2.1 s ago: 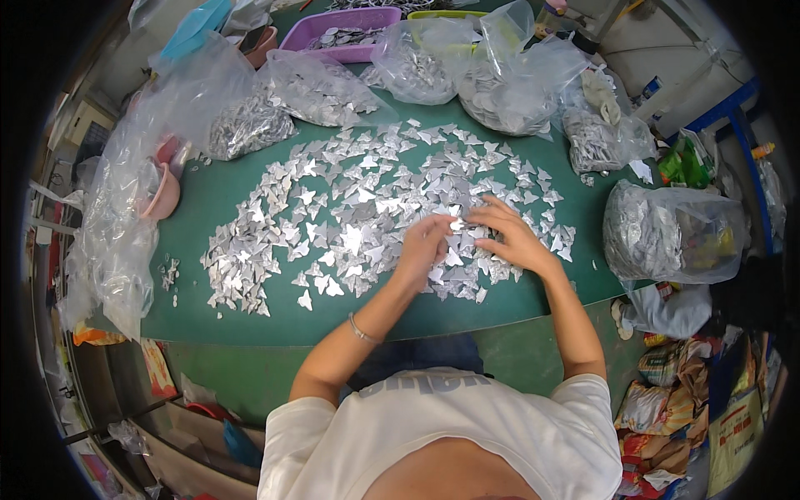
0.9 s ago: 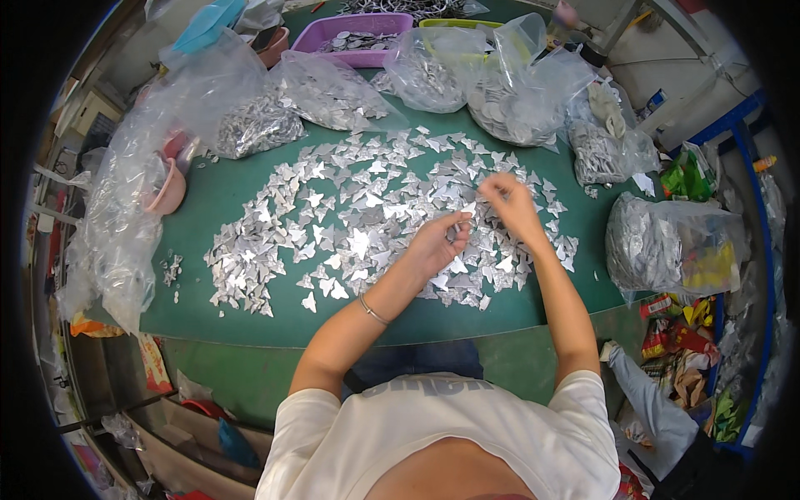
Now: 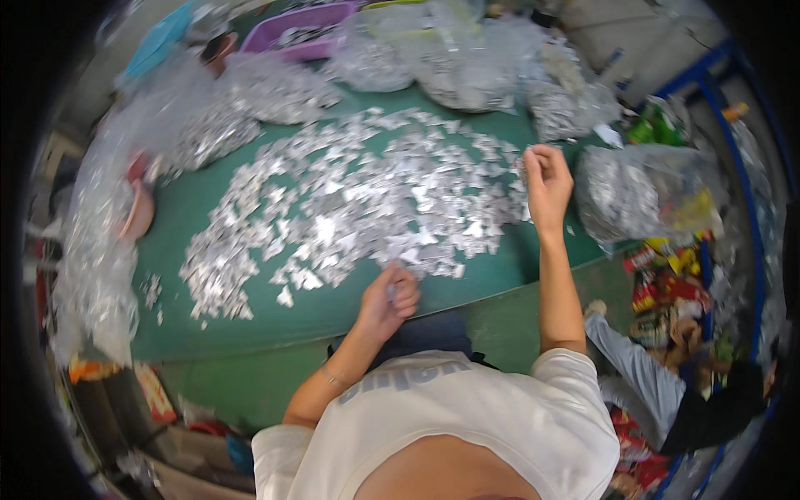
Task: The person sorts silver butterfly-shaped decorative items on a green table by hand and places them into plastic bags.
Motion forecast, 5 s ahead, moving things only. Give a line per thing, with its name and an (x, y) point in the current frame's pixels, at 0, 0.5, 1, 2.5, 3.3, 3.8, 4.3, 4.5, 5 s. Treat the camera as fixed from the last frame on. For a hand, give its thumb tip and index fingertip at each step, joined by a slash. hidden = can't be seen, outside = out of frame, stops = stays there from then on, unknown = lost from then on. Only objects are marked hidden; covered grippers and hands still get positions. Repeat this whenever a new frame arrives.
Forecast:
handful of silver metal pieces: (391, 292) (401, 300) (410, 307) hidden (350, 217) (357, 219) (363, 238) hidden hidden
pile of silver butterfly pieces: (362, 206) (362, 206) (362, 206) (331, 208) (317, 211) (317, 211) (317, 211) (312, 212) (309, 210)
left hand: (392, 260)/(406, 280) (403, 271)/(407, 292) (417, 279)/(430, 279) (342, 281)/(354, 268) (338, 190)/(369, 186) (340, 192)/(370, 187) (361, 204)/(376, 215) (357, 201)/(356, 225) (336, 196)/(352, 209)
right hand: (535, 151)/(539, 150) (724, 195)/(728, 193) (510, 226)/(508, 202) (383, 238)/(370, 219) (389, 190)/(391, 186) (402, 189)/(398, 180) (360, 178)/(362, 171) (343, 180)/(336, 156) (315, 180)/(304, 162)

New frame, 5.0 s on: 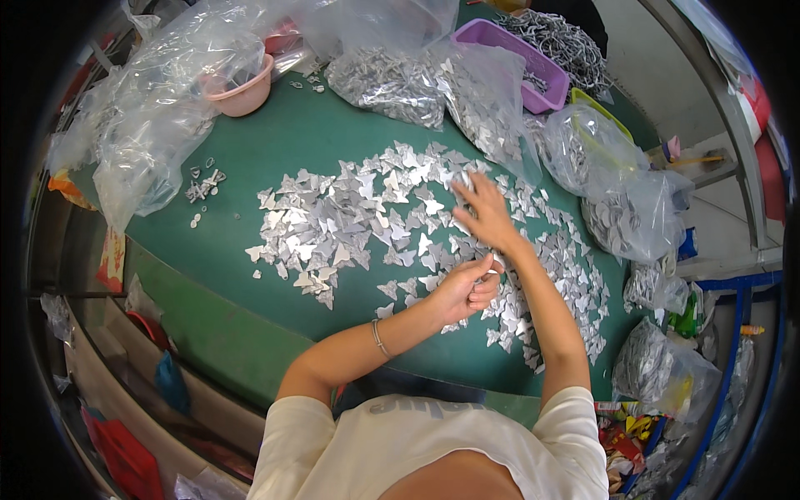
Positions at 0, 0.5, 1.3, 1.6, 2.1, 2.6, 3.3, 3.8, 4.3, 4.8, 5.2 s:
small round silver disc: hidden hidden (382, 184) (382, 184) (388, 180) (442, 208) (496, 288) (164, 246) hidden hidden hidden
pile of silver butterfly pieces: (431, 231) (419, 232) (385, 235) (426, 248) (426, 248) (426, 248) (426, 248) (426, 248) (426, 248) (426, 248) (441, 243)
left hand: (489, 253)/(498, 275) (509, 287)/(501, 311) (523, 361)/(490, 368) (526, 360)/(494, 368) (530, 347)/(500, 358) (527, 335)/(503, 347) (505, 293)/(503, 304) (166, 243)/(179, 242) (158, 156)/(167, 159) (291, 208)/(285, 196) (300, 228)/(291, 220)
right hand: (460, 213)/(459, 188) (439, 185)/(440, 158) (416, 295)/(390, 262) (396, 211)/(388, 183) (389, 186)/(397, 171) (452, 194)/(444, 203) (510, 294)/(505, 274) (449, 340)/(445, 329) (439, 344)/(439, 334) (391, 302)/(388, 272) (337, 245)/(327, 220)

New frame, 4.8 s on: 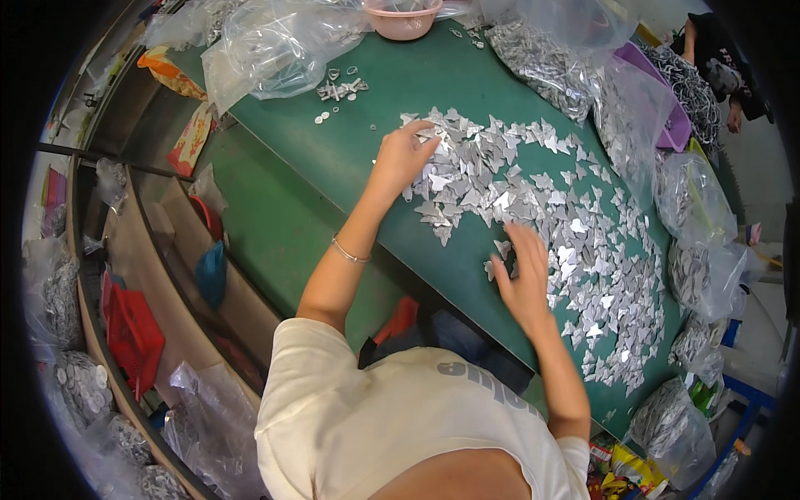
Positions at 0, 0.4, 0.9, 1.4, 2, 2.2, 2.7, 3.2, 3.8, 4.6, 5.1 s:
handful of silver metal pieces: hidden hidden (423, 177) (395, 160) (398, 162) (401, 162) (413, 161) (403, 153) (396, 157) (406, 142) hidden
left hand: (436, 137)/(431, 124) (431, 160)/(425, 149) (441, 175)/(439, 164) (412, 142)/(416, 139) (415, 146)/(416, 145) (418, 145)/(418, 143) (426, 144)/(425, 142) (414, 133)/(413, 133) (401, 132)/(403, 132) (412, 135)/(409, 134) (402, 129)/(400, 130)
right hand: (499, 259)/(510, 230) (464, 188)/(465, 162) (521, 263)/(515, 252) (435, 208)/(432, 173) (531, 254)/(528, 243) (528, 235)/(526, 222) (471, 252)/(456, 223) (478, 182)/(482, 151) (510, 187)/(510, 173) (485, 132)/(496, 131) (468, 134)/(463, 146)

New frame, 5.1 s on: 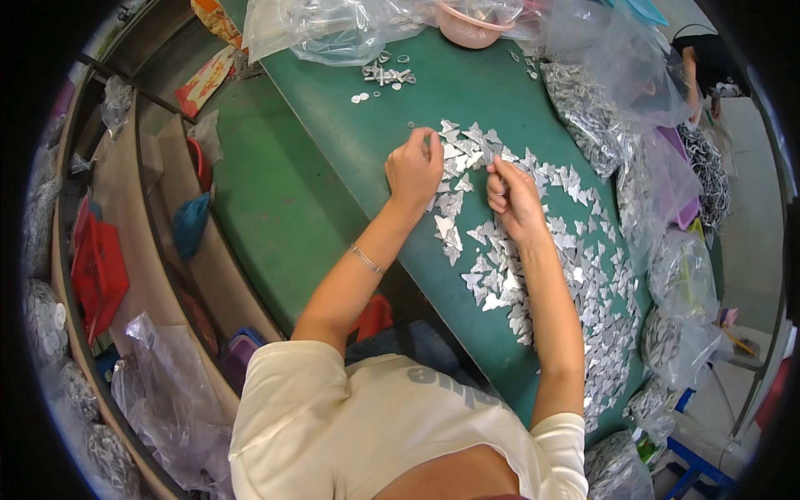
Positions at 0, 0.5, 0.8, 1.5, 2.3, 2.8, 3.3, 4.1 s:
handful of silver metal pieces: hidden hidden hidden hidden hidden hidden (444, 207) (450, 222)
pile of silver butterfly pieces: (544, 256) (544, 256) (544, 256) (544, 256) (544, 256) (544, 256) (560, 272) (557, 271)
left hand: (433, 135)/(431, 135) (433, 206)/(421, 190) (429, 197)/(421, 185) (430, 217)/(416, 198) (443, 170)/(432, 172) (434, 172)/(425, 170) (470, 215)/(465, 209) (470, 200)/(472, 208)
right hand: (498, 159)/(489, 169) (442, 195)/(457, 183) (448, 182)/(462, 182) (448, 175)/(465, 177) (537, 257)/(531, 254) (526, 273)/(537, 264) (490, 243)/(498, 240) (517, 228)/(528, 224)

